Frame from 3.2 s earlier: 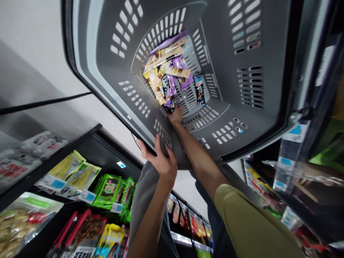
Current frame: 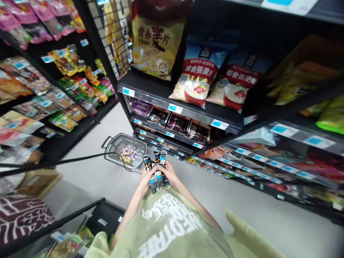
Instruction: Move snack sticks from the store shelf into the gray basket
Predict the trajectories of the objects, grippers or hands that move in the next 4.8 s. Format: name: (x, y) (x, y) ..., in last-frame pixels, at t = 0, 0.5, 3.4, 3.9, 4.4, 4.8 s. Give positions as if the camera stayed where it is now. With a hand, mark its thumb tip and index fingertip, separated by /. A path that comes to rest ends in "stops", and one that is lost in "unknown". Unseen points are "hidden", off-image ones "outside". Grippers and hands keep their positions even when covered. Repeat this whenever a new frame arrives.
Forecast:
black and blue snack stick: (163, 167) (161, 168) hidden (184, 171) (188, 144) (202, 159)
black and blue snack stick: (157, 168) (155, 166) hidden (179, 169) (182, 141) (194, 159)
black and blue snack stick: (149, 172) (146, 170) hidden (172, 167) (175, 140) (186, 155)

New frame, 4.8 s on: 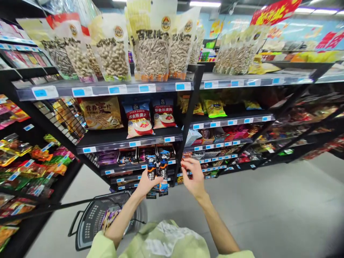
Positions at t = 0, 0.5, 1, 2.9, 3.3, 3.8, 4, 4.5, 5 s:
black and blue snack stick: (163, 171) (164, 187) (163, 187) hidden hidden hidden hidden hidden hidden
black and blue snack stick: (159, 173) (157, 191) (155, 193) (87, 198) (94, 190) (98, 191) (103, 187) (112, 181) (113, 177)
black and blue snack stick: (152, 174) (151, 192) (148, 197) (82, 200) (90, 191) (96, 194) (100, 190) (103, 190) (102, 192)
left hand: (163, 177)/(158, 168) (163, 192)/(158, 185) (157, 193)/(155, 187) (94, 191)/(92, 197) (100, 184)/(98, 190) (101, 184)/(102, 188) (106, 182)/(106, 183) (109, 183)/(110, 184) (108, 185)/(108, 187)
right hand: (184, 167)/(180, 163) (171, 178)/(162, 173) (161, 180)/(159, 181) (122, 154)/(123, 155) (123, 159)/(124, 159) (114, 166)/(116, 169) (105, 180)/(107, 186) (113, 169)/(117, 173) (115, 174)/(120, 173)

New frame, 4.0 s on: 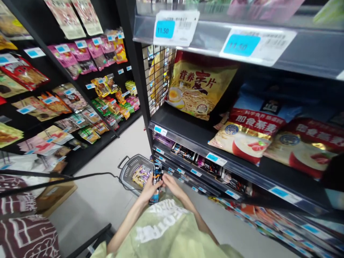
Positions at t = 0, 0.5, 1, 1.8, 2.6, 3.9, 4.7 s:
black and blue snack stick: (159, 179) (168, 178) (170, 174) (162, 183) (158, 176) (173, 170) hidden
black and blue snack stick: (155, 182) (158, 183) (155, 183) (146, 176) (139, 176) (152, 182) (146, 189)
left hand: (165, 180)/(162, 174) (167, 183)/(164, 178) (164, 182)/(161, 178) (154, 172)/(150, 169) (148, 172)/(144, 170) (163, 181)/(159, 183) (149, 183)/(150, 182)
right hand: (163, 175)/(161, 178) (174, 166)/(174, 170) (173, 172)/(176, 170) (168, 172)/(164, 169) (165, 179)/(164, 178) (174, 170)/(175, 173) (190, 148)/(191, 149)

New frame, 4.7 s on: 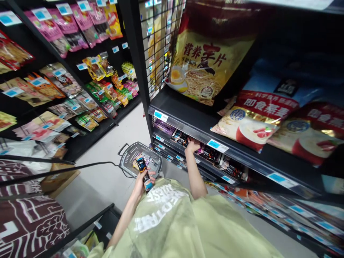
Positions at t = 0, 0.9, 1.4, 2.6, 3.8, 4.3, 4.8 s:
black and blue snack stick: (145, 174) (148, 170) (157, 165) hidden hidden hidden hidden
left hand: (148, 169)/(149, 168) (148, 166)/(153, 165) (157, 166)/(160, 168) (154, 171)/(156, 170) (133, 184)/(135, 180) (120, 166)/(120, 159) unknown
right hand: (189, 136)/(190, 137) (176, 139)/(175, 138) (161, 152)/(160, 153) (190, 136)/(189, 138) (152, 171)/(152, 170) (136, 183)/(136, 182) (153, 181)/(151, 182)

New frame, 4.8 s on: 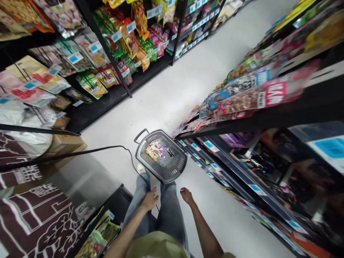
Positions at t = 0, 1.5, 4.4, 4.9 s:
right hand: (181, 191)/(178, 191) (160, 154)/(163, 148) unknown

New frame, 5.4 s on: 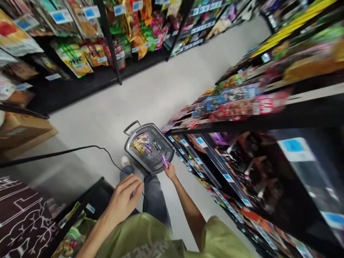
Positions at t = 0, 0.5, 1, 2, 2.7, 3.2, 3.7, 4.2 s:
bunch of purple snack sticks: (165, 161) (150, 147) (150, 147) (151, 144) (158, 149) (180, 189) (203, 211) (217, 238)
left hand: (142, 186)/(144, 186) (144, 154)/(145, 153) (144, 154)/(145, 154) (145, 156)/(146, 155) (149, 151)/(148, 148) (173, 180)/(168, 177) (166, 218)/(160, 219) (210, 226)/(199, 217)
right hand: (164, 166)/(163, 164) (151, 151)/(152, 147) (148, 148)/(150, 145) (150, 143)/(151, 144) (156, 150)/(158, 152) (173, 188)/(172, 183) (201, 203)/(197, 199) (213, 235)/(205, 230)

